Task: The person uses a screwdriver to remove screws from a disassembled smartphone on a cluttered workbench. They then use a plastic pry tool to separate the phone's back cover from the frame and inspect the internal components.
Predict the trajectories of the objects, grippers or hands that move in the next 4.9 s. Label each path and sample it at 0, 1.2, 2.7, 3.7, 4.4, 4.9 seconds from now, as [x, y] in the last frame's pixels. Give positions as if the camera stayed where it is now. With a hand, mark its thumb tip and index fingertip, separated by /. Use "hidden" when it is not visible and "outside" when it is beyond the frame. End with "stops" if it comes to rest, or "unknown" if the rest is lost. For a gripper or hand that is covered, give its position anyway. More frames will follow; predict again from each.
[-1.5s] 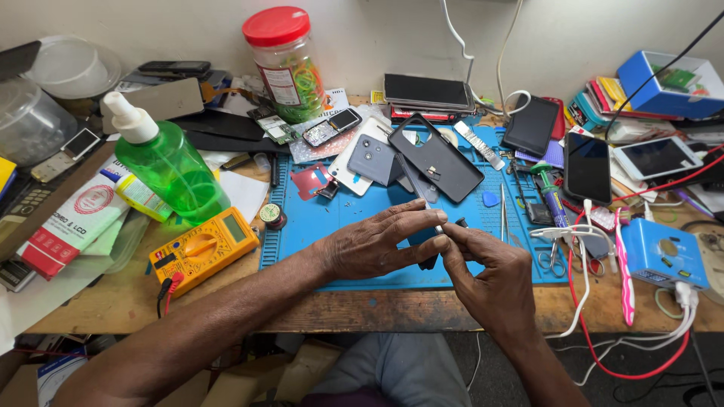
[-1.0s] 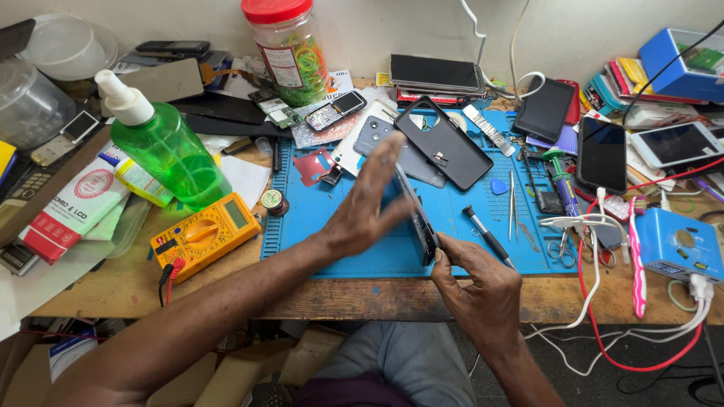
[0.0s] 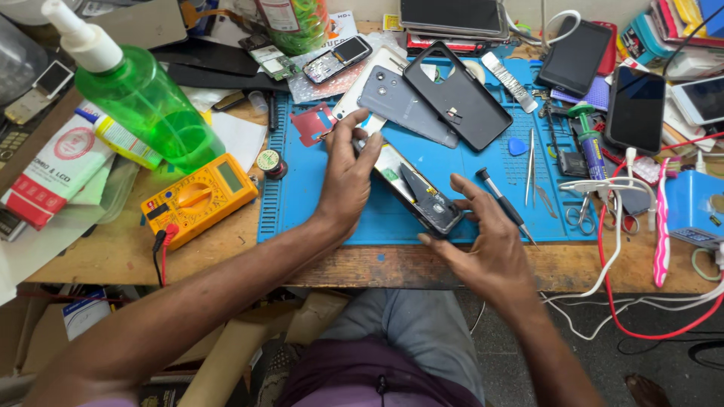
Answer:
black precision screwdriver: [505, 205] hidden [438, 160] [397, 176] [388, 169] [391, 159]
left hand: [377, 136]/[367, 114] [353, 222]/[371, 150] [370, 228]/[378, 149] [367, 227]/[373, 144] stops
right hand: [424, 241]/[456, 174] [461, 234]/[459, 163] [424, 178]/[474, 126] [385, 192]/[410, 141] [384, 188]/[392, 131] [386, 176]/[401, 118]

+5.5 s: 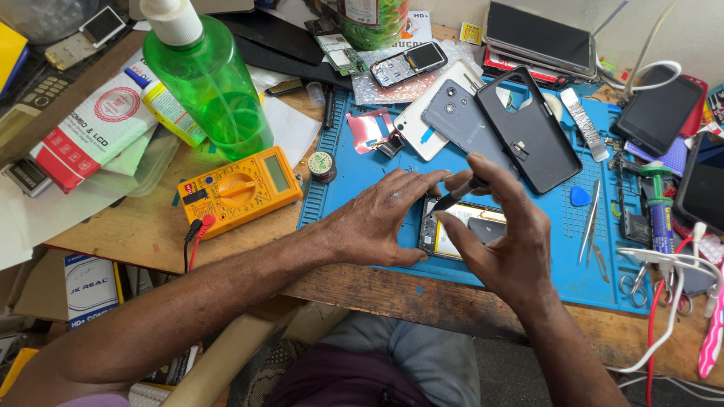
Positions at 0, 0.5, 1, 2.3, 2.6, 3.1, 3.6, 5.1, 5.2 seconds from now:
black precision screwdriver: [455, 196] [497, 201] [486, 207] [466, 202] [464, 206] [467, 203] [468, 201] [483, 200] [486, 201]
right hand: [445, 216]/[477, 160] [477, 216]/[546, 164] [467, 222]/[523, 171] [468, 212]/[485, 166] [469, 208]/[483, 165] [459, 214]/[483, 165] [456, 224]/[488, 161] [460, 220]/[518, 150] [466, 218]/[536, 145]

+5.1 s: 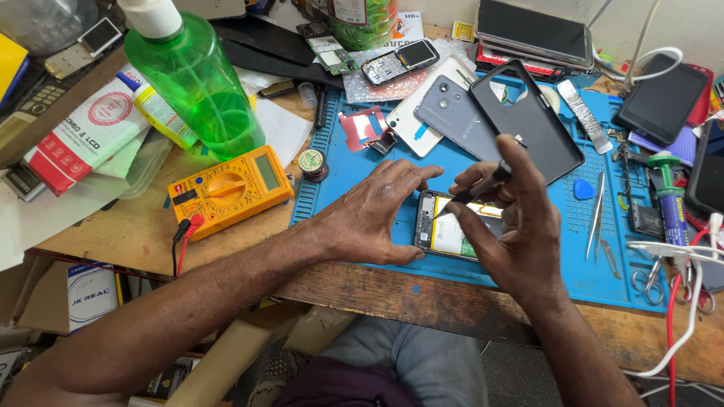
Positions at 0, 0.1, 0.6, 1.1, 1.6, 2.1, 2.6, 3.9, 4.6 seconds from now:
opened smartphone with exposed battery: [475, 230] [475, 228] [474, 230] [479, 235] [480, 238] [477, 239] [477, 239] [484, 243] [487, 241]
black precision screwdriver: [474, 191] [477, 192] [481, 202] [595, 219] [575, 238] [557, 256] stops
left hand: [413, 257]/[439, 168] [413, 257]/[439, 169] [412, 255]/[433, 184] [418, 259]/[431, 198] [418, 258]/[428, 200] [416, 260]/[429, 202] [412, 259]/[428, 202] [474, 210]/[467, 210] [479, 218]/[476, 205]
right hand: [452, 213]/[504, 138] [458, 210]/[521, 132] [461, 214]/[521, 144] [586, 218]/[609, 159] [525, 227]/[524, 206] [519, 226]/[517, 220] [515, 217]/[516, 215] [556, 293]/[557, 279] [558, 288]/[557, 271]

